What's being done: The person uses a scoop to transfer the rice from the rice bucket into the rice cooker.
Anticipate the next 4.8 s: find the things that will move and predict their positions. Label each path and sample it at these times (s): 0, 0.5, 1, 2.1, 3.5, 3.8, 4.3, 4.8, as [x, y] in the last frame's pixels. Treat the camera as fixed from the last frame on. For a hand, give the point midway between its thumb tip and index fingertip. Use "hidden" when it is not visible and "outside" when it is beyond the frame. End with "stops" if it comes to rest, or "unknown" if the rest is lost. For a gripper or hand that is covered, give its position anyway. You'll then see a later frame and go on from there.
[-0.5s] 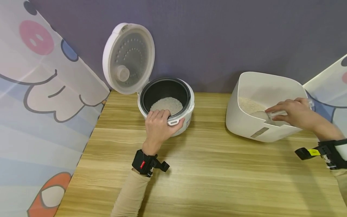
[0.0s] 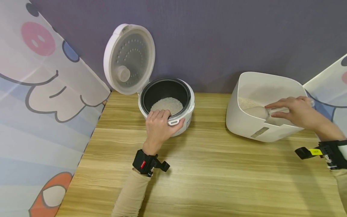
clear plastic rice scoop: [266, 113] [269, 111] [272, 110] [278, 107] [281, 98] [279, 97] [270, 94] [248, 87]
right hand: [276, 113] [280, 110] [284, 108] [292, 104] [298, 91] [297, 91] [289, 90] [267, 84]

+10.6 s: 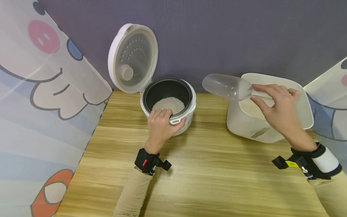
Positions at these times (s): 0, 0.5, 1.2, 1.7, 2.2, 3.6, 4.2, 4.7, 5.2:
clear plastic rice scoop: [239, 89] [270, 95] [281, 99] [277, 107] [275, 113] [268, 116] [266, 117] [265, 115] [266, 113]
right hand: [256, 92] [288, 97] [303, 99] [297, 105] [290, 110] [277, 116] [274, 118] [274, 117] [275, 114]

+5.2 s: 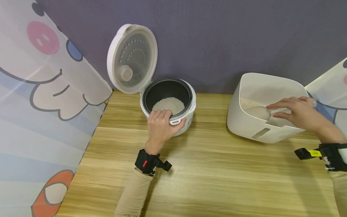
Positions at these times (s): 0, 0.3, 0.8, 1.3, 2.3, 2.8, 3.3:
clear plastic rice scoop: [267, 113] [268, 112] [271, 112] [274, 111] [284, 104] [272, 93] [244, 82]
right hand: [276, 114] [279, 112] [283, 111] [287, 109] [302, 99] [292, 90] [261, 79]

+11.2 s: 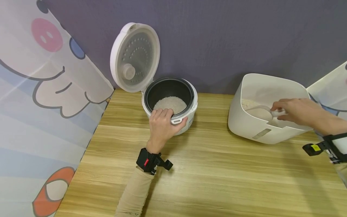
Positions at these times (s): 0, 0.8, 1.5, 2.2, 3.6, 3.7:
clear plastic rice scoop: [268, 113] [266, 116] [264, 116] [270, 113] [281, 106] [282, 105]
right hand: [280, 118] [277, 120] [272, 119] [282, 113] [303, 105] [304, 104]

